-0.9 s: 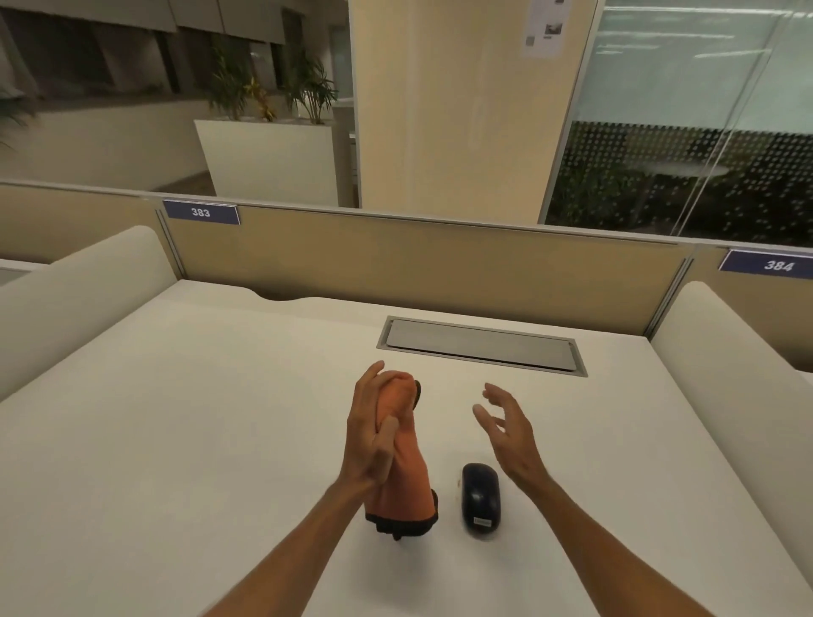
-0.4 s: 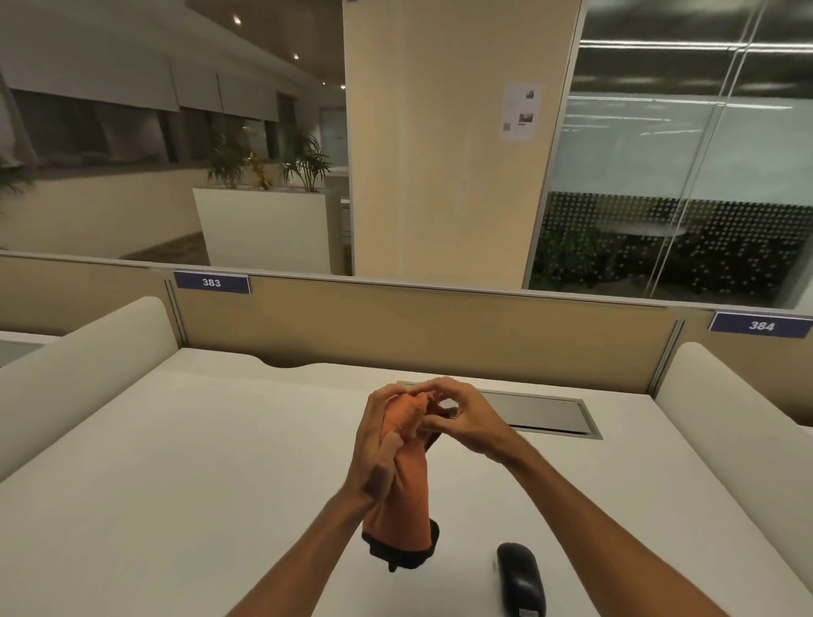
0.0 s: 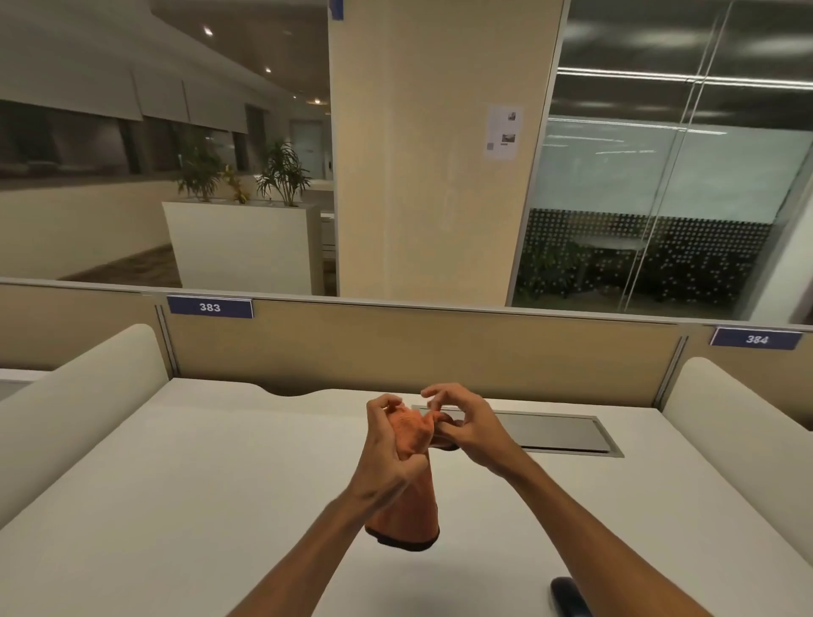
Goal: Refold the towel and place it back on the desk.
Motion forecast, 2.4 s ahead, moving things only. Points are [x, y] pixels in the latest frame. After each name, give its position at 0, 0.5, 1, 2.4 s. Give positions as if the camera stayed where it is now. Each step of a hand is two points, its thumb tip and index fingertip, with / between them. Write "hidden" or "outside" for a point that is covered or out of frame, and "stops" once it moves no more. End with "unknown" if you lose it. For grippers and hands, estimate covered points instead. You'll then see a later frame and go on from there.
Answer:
orange towel with black trim: [409, 481] [369, 470] [377, 443] [356, 442]
left hand: [418, 457]/[400, 404] [383, 443]/[359, 389] [339, 409]/[339, 399] [324, 407]/[326, 398]
right hand: [428, 420]/[433, 416] [405, 413]/[395, 406] [404, 413]/[415, 404] [390, 407]/[390, 402]

